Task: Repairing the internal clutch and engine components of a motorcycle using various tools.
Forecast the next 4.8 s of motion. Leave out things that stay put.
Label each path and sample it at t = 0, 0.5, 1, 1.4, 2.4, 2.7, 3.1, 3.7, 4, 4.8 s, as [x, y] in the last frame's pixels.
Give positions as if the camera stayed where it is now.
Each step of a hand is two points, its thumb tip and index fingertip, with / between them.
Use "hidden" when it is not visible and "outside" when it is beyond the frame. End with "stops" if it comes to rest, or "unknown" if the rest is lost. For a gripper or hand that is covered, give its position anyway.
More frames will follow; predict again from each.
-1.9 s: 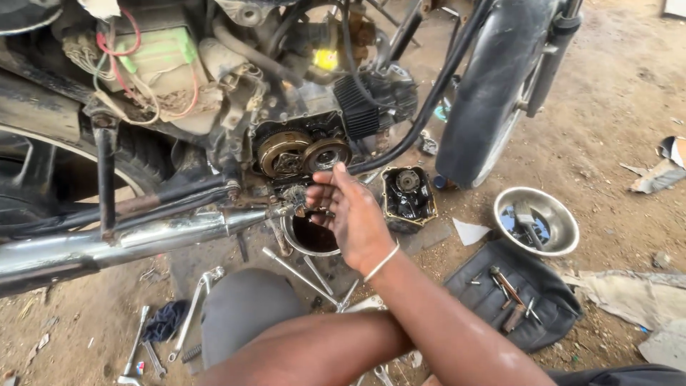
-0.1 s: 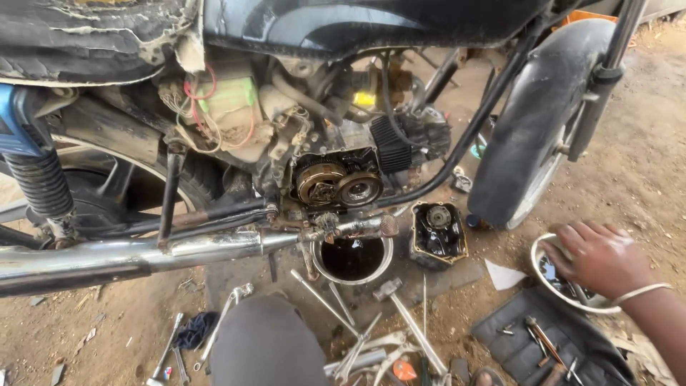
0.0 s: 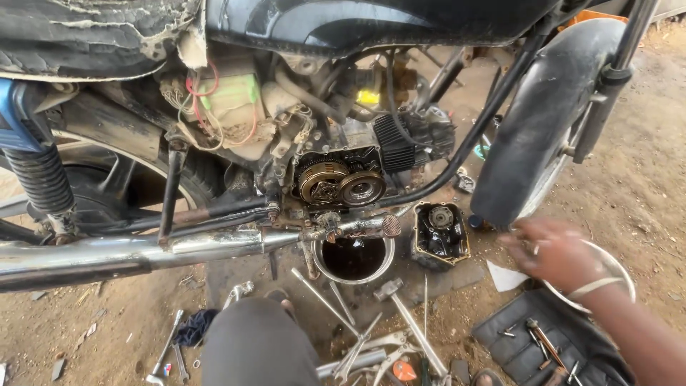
left hand: [402, 380]/[407, 372] [340, 194]/[350, 168] [352, 188]/[357, 176] [355, 190]/[363, 170] [346, 204]/[366, 171] [344, 201]/[364, 172] [346, 200]/[363, 172] [346, 201]/[361, 173] [343, 200]/[360, 173] [344, 200]/[353, 176]
right hand: [504, 248]/[516, 229] [372, 202]/[385, 179] [364, 195]/[376, 175] [362, 198]/[375, 175] [358, 198]/[372, 176] stops

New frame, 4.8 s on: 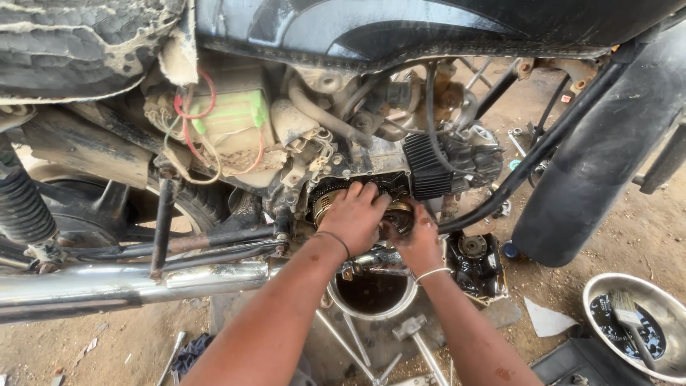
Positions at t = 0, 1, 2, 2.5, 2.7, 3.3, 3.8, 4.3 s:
left hand: [372, 230]/[384, 201] [380, 233]/[385, 202] [380, 223]/[377, 206] [376, 235]/[376, 207] [378, 242]/[374, 211] [375, 227]/[374, 206] [375, 242]/[374, 211] [370, 235]/[370, 221]
right hand: [384, 224]/[403, 198] [389, 226]/[397, 203] [387, 224]/[395, 200] [378, 230]/[395, 205] [376, 233]/[395, 207] [383, 229]/[394, 212] stops

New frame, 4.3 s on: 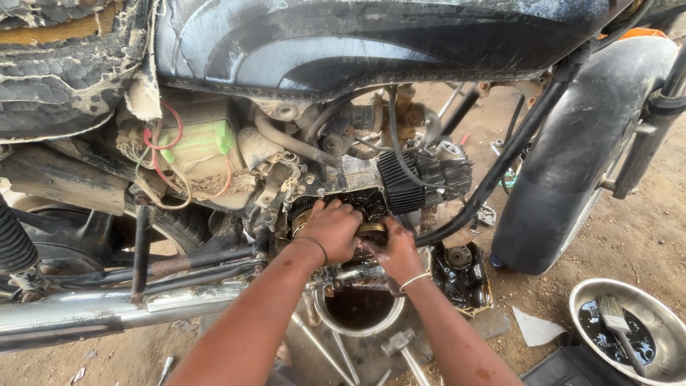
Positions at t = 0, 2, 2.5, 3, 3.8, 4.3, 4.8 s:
round metal clutch rotor: [370, 235] [445, 260] stops
right hand: [362, 242]/[376, 225] [451, 257]/[453, 267] [448, 254]/[451, 262] [531, 355]/[525, 313] outside/[436, 372] outside outside

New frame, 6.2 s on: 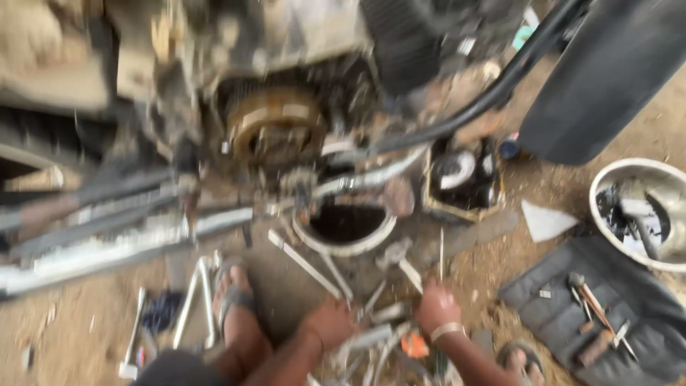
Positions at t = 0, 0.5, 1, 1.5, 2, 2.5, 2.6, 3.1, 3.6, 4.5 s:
steel hammer: [408, 270] [454, 322] outside outside outside outside outside outside outside outside
T-handle socket wrench: [307, 267] [314, 277] outside [274, 297] [264, 264] [264, 263] [263, 264] [261, 261] [260, 183] [260, 184]
left hand: [344, 330]/[363, 322] [368, 323]/[370, 311] outside [374, 264]/[375, 256] [374, 242]/[387, 201] [422, 263]/[385, 202] [423, 251]/[382, 197] [410, 261]/[372, 193] [384, 257]/[366, 213] [394, 248]/[372, 211]

